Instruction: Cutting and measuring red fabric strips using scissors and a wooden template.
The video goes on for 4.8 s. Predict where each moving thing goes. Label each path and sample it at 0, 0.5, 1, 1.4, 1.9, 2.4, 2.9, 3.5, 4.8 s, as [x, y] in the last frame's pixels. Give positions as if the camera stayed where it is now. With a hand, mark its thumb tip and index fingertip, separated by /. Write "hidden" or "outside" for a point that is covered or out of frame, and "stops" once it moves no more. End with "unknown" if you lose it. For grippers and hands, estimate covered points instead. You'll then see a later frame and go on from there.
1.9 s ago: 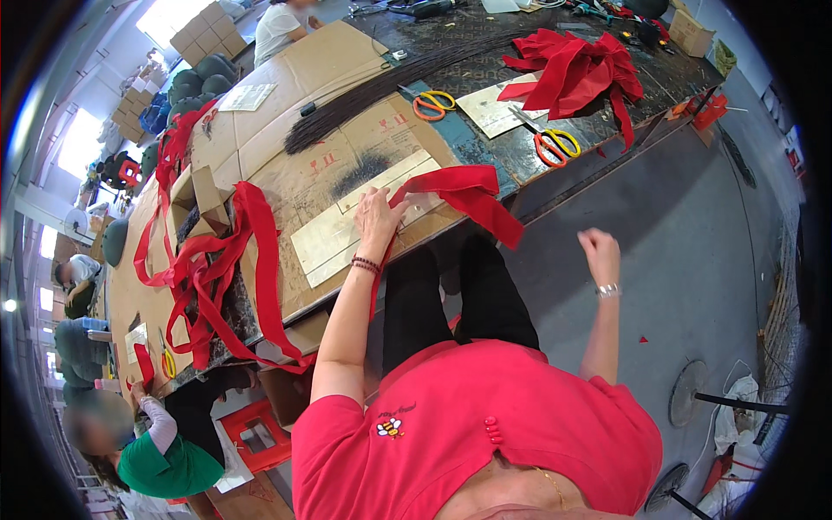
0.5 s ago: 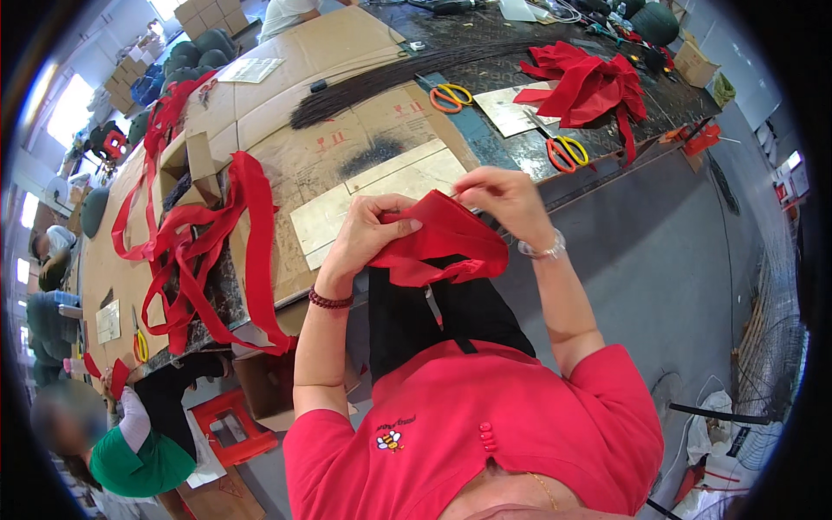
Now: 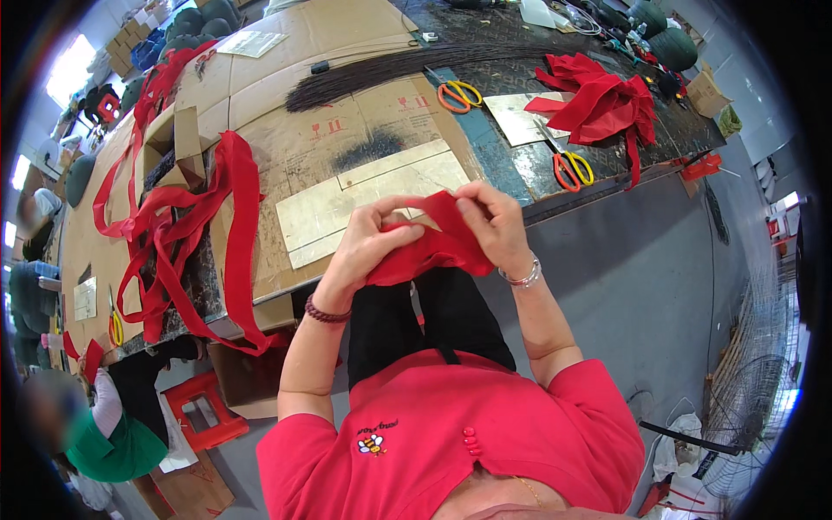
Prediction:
red fabric ribbon bow: [435, 243] [440, 266] [444, 265] [445, 273] [451, 254] [452, 244] [449, 239] [461, 233] [445, 267]
left hand: [414, 234]/[422, 217] [426, 214]/[430, 212] [419, 224]/[423, 221] [424, 239]/[429, 233] [419, 239]/[421, 236] [407, 231]/[407, 226] [393, 229]/[394, 226] [428, 231]/[414, 196] [438, 220]/[433, 209]
right hand: [459, 205]/[454, 200] [462, 214]/[463, 204] [468, 215]/[469, 208] [468, 217]/[468, 212] [505, 198]/[505, 196] [515, 194]/[509, 195] [513, 198]/[512, 188] [503, 197]/[502, 188] [477, 227]/[475, 228]

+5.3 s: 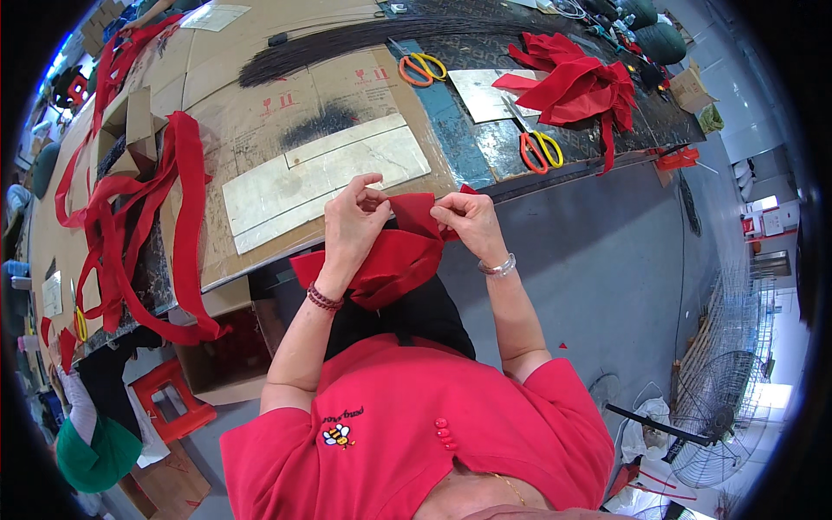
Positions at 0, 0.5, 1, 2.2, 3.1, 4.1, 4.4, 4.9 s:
red fabric ribbon bow: [393, 255] [400, 253] [408, 256] [392, 182] [395, 179] [425, 141] [398, 124] [359, 167]
left hand: [383, 201]/[380, 181] [385, 204]/[390, 190] [388, 216]/[392, 200] [389, 154]/[396, 148] [360, 143]/[371, 145] [283, 132]/[296, 132] [423, 213]/[419, 189] [375, 172]/[384, 166]
right hand: [433, 210]/[433, 214] [434, 206]/[434, 212] [438, 206]/[437, 207] [467, 160]/[464, 162] [429, 138]/[426, 140] [446, 126]/[445, 119] [413, 96]/[410, 92] [445, 196]/[438, 198]

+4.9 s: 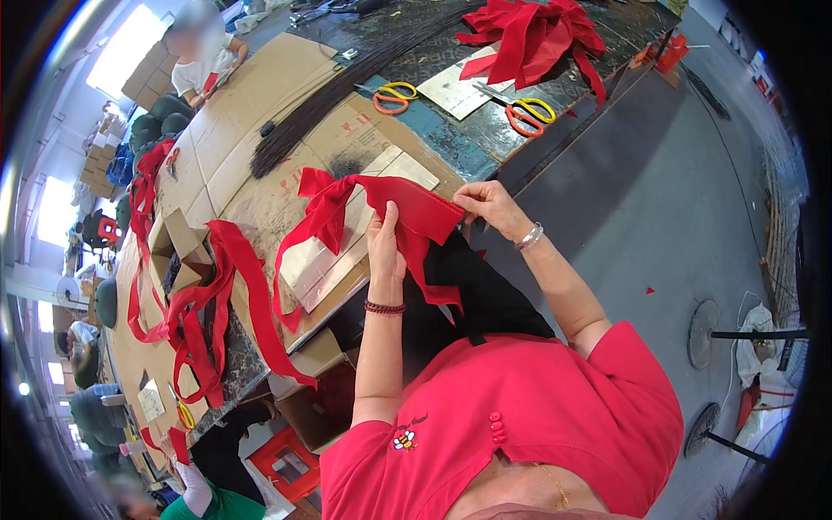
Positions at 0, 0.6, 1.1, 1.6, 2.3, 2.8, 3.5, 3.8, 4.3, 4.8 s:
red fabric ribbon bow: [374, 205] [375, 205] [377, 203] [379, 205] [389, 201] [396, 199] [396, 198] [396, 194] stops
left hand: [390, 204]/[395, 195] [439, 248]/[438, 253] [424, 239]/[423, 242] [422, 243]/[419, 248] [400, 246]/[401, 253] [464, 223]/[466, 225] [449, 220]/[446, 223] [439, 221]/[437, 228] [436, 230]/[432, 230] [432, 235]/[426, 230]
right hand: [456, 198]/[453, 202] [449, 200]/[449, 206] [445, 207]/[448, 211] [447, 195]/[449, 196] [452, 176]/[456, 184] [455, 179]/[459, 179] [455, 187]/[457, 189] [464, 194]/[457, 192] [451, 203]/[445, 196] [454, 221]/[450, 209]

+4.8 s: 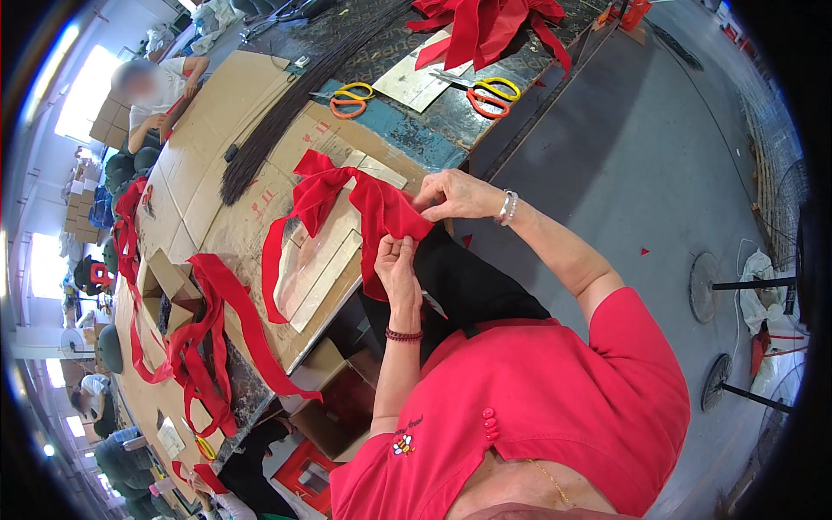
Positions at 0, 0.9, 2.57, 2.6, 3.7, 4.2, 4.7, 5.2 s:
red fabric ribbon bow: [361, 198] [373, 195] [399, 191] [404, 194] [412, 196] [374, 190] [400, 173] [409, 165]
left hand: [408, 237]/[402, 233] [410, 242]/[405, 238] [400, 173]/[401, 171] [408, 177]/[404, 175] [423, 177]/[428, 174] [391, 176]/[377, 172] [357, 124]/[359, 123] [400, 164]/[399, 156]
right hand: [427, 220]/[422, 208] [406, 180]/[411, 175] [461, 163]/[466, 166] [460, 163]/[465, 165] [455, 153]/[459, 151] [437, 140]/[419, 139] [423, 143]/[414, 138] [429, 133]/[422, 128]

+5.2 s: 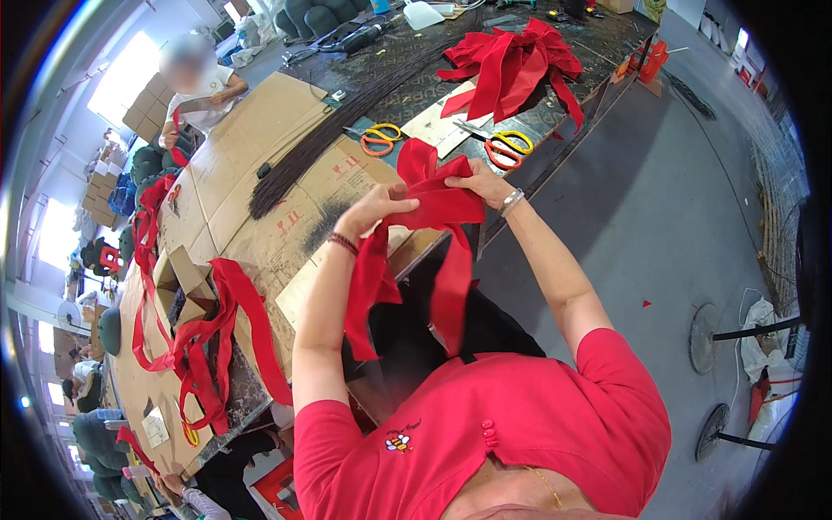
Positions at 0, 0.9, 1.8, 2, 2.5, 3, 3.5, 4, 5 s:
red fabric ribbon bow: [426, 205] [413, 185] [426, 190] [424, 187] [425, 199] [429, 194] [423, 196] [420, 198] [425, 214]
left hand: [418, 203]/[418, 196] [380, 189]/[377, 181] [358, 216]/[365, 218] [353, 223]/[362, 218] [361, 189]/[366, 186] [381, 239]/[382, 241] [397, 231]/[396, 225] [373, 222]/[370, 214] [372, 217]/[375, 211]
right hand: [447, 178]/[441, 173] [419, 204]/[421, 211] [435, 193]/[430, 187] [437, 187]/[432, 187] [441, 187]/[446, 211] [437, 193]/[439, 184] [433, 193]/[437, 193] [434, 197]/[436, 194] [427, 212]/[430, 204]

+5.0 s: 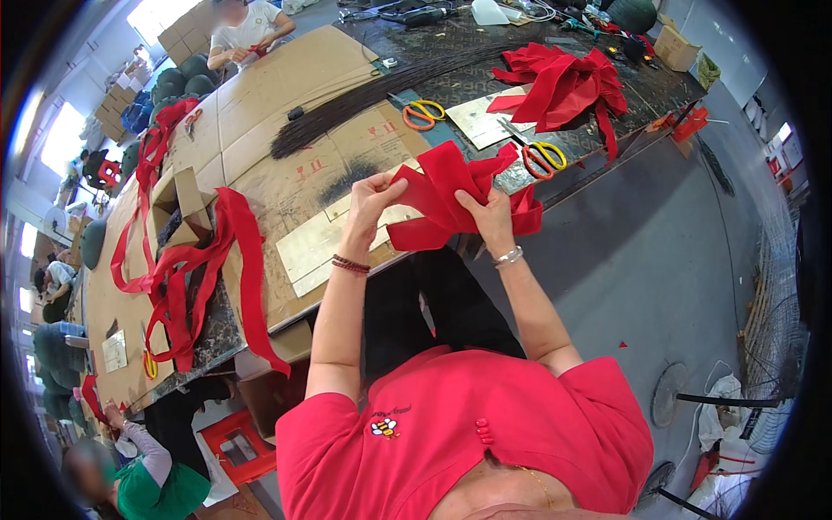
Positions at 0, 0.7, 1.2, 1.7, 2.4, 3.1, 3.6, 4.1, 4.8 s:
red fabric ribbon bow: [455, 195] [458, 203] [452, 171] [440, 158] [439, 141] [431, 211] [438, 152] [461, 146] [483, 138]
left hand: [404, 184]/[407, 179] [409, 178]/[409, 180] [339, 161]/[343, 163] [379, 191]/[379, 182] [447, 128]/[442, 137] [412, 227]/[436, 203] [449, 197]/[437, 161] [361, 103]/[374, 106] [406, 140]/[395, 111]
right hand: [458, 194]/[461, 188] [450, 194]/[466, 193] [470, 206]/[457, 175] [454, 179]/[456, 158] [414, 188]/[410, 184] [477, 199]/[468, 191] [510, 142]/[503, 146] [478, 170]/[471, 177] [511, 155]/[502, 154]

